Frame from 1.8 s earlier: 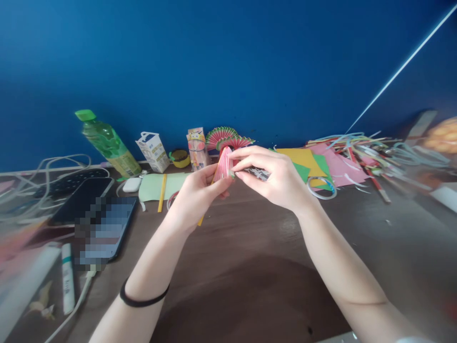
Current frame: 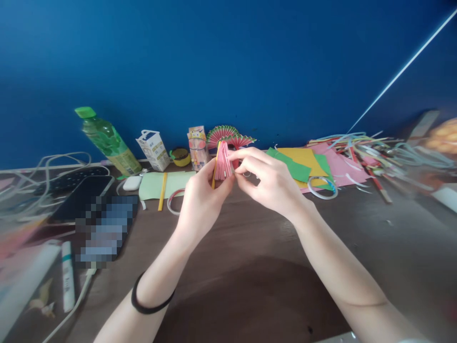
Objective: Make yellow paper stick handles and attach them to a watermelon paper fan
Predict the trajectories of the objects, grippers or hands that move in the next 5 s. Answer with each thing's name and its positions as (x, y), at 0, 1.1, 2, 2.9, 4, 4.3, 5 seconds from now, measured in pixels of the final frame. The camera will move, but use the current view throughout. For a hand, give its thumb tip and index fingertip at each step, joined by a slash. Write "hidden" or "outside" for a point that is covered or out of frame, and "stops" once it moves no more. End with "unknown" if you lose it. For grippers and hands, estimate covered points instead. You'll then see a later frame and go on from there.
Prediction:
pink and green watermelon paper fan: (224, 163) (225, 161) (224, 163) (232, 178) (231, 182) (235, 177) (231, 178)
left hand: (235, 177)/(235, 168) (234, 179)/(233, 164) (233, 179)/(234, 170) (230, 191)/(239, 185) (236, 191)/(242, 188) (236, 192)/(243, 179) (222, 187)/(239, 183)
right hand: (243, 174)/(239, 183) (242, 172)/(241, 181) (245, 170)/(244, 176) (274, 158)/(273, 161) (234, 185)/(236, 187) (247, 158)/(242, 154) (239, 165)/(230, 161)

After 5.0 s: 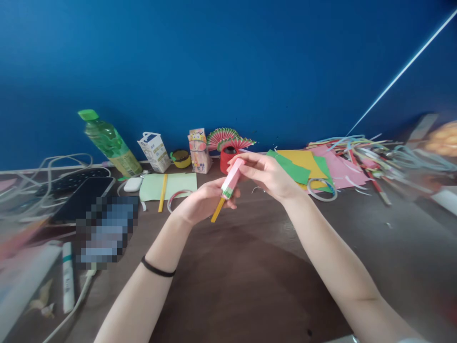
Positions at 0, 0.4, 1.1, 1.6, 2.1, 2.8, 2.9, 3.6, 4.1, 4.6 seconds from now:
pink and green watermelon paper fan: (232, 179) (242, 173) (239, 181) stops
yellow paper stick: (163, 192) (164, 190) (165, 188) (202, 175) (209, 177) (207, 189) (210, 192) (214, 192) stops
left hand: (224, 187)/(240, 184) (174, 178)/(174, 176) (167, 189)/(170, 185) (206, 173)/(204, 179) (213, 175)/(209, 182) (217, 178)/(211, 191) (220, 181)/(214, 192) (223, 183)/(219, 192) (225, 181)/(221, 192) (229, 181)/(218, 188)
right hand: (240, 166)/(231, 163) (249, 158)/(239, 151) (240, 171)/(230, 162) (242, 167)/(231, 155) (242, 170)/(245, 161) (243, 173)/(243, 166) stops

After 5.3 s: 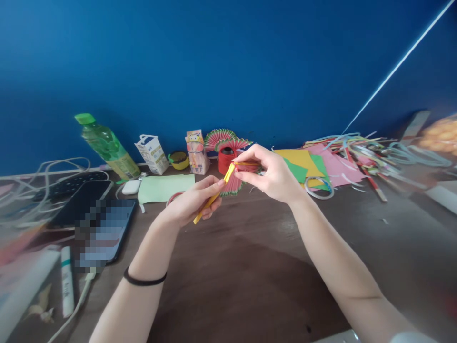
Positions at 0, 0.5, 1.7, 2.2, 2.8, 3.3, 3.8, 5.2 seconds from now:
pink and green watermelon paper fan: (233, 180) (233, 180) (235, 180) (235, 169) (231, 173) (227, 174) (220, 177) (230, 177)
yellow paper stick: (215, 194) (218, 193) (228, 193) (223, 170) (226, 173) (222, 169) (217, 171) (220, 191)
left hand: (226, 181)/(220, 192) (227, 180)/(224, 191) (234, 185)/(233, 192) (225, 176)/(228, 173) (228, 182)/(231, 167) (234, 185)/(224, 163) (226, 184)/(226, 177) (237, 188)/(233, 175)
right hand: (237, 174)/(237, 167) (236, 173)/(237, 164) (233, 171)/(235, 163) (234, 159)/(243, 153) (229, 163)/(237, 161) (226, 167)/(223, 157) (226, 172)/(218, 165) (235, 163)/(234, 162)

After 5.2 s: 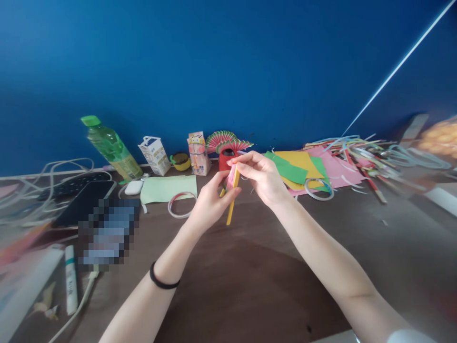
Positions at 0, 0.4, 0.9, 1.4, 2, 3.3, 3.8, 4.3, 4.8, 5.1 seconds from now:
pink and green watermelon paper fan: (232, 178) (229, 178) (232, 178) (231, 178) (234, 177) (227, 180) (225, 179) (224, 187) (217, 174) (217, 158)
yellow paper stick: (223, 191) hidden hidden hidden hidden (226, 190) (214, 180) (207, 183) (200, 180) (197, 177)
left hand: (239, 189)/(235, 176) (236, 186)/(235, 184) (242, 192)/(239, 179) (237, 188)/(237, 187) (234, 189)/(235, 185) (235, 192)/(231, 188) (220, 188)/(219, 180) (206, 190)/(207, 183) (193, 184)/(189, 189) (193, 180)/(193, 185)
right hand: (237, 165)/(237, 163) (233, 167)/(233, 167) (237, 163)/(239, 163) (237, 164)/(238, 164) (239, 164)/(241, 165) (226, 172)/(230, 169) (232, 179)/(226, 175) (245, 189)/(243, 193) (249, 180)/(250, 185) (247, 173)/(248, 181)

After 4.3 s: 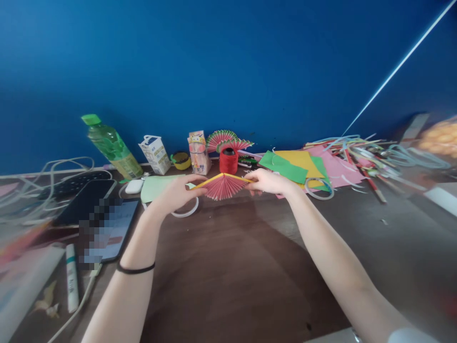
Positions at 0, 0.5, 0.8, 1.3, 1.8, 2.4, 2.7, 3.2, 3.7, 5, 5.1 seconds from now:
pink and green watermelon paper fan: (224, 186) (217, 173) (217, 156) (214, 146) (210, 146) (205, 149) (201, 150) (204, 147) (206, 149) (202, 152) (201, 151)
yellow paper stick: (207, 182) (200, 179) (198, 176) (206, 184) (213, 181) (216, 180) (216, 179) (215, 175) (215, 176) (214, 179) (212, 179)
left hand: (206, 188)/(207, 181) (194, 182)/(189, 188) (193, 178)/(194, 184) (211, 178)/(205, 179) (213, 180)/(217, 175) (216, 182)/(220, 181) (217, 183)/(221, 181) (220, 182)/(219, 180) (217, 184)/(221, 180) stops
right hand: (246, 188)/(243, 191) (249, 179)/(250, 184) (247, 172)/(248, 180) (231, 179)/(233, 187) (219, 182)/(221, 183) (216, 188)/(218, 189) (218, 187)/(216, 190) (218, 191)/(215, 190) (219, 190)/(215, 193) (217, 192)/(214, 196) (216, 193)/(214, 197)

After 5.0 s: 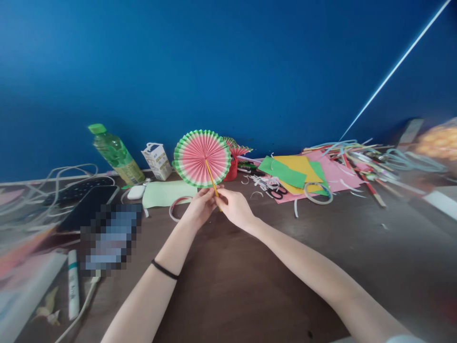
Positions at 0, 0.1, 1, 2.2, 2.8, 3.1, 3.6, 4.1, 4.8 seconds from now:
pink and green watermelon paper fan: (203, 159) (201, 159) (194, 165) (231, 134) (239, 118) (239, 125) (231, 129) (227, 134) (218, 136)
yellow paper stick: (214, 185) (212, 185) (212, 185) (244, 153) (240, 143) (236, 146) (230, 149) (227, 152) (224, 154)
left hand: (216, 188)/(218, 187) (216, 189)/(218, 188) (217, 190)/(218, 189) (215, 193)/(219, 190) (213, 193)/(219, 190) (214, 194)/(219, 190) (215, 192)/(220, 190) (214, 192)/(219, 190) (214, 192)/(208, 182)
right hand: (217, 198)/(214, 201) (215, 198)/(214, 203) (221, 195)/(215, 195) (247, 153)/(243, 152) (237, 151)/(236, 154) (233, 156)/(232, 158) (225, 158)/(226, 162) (224, 164)/(225, 167) (228, 165)/(222, 160)

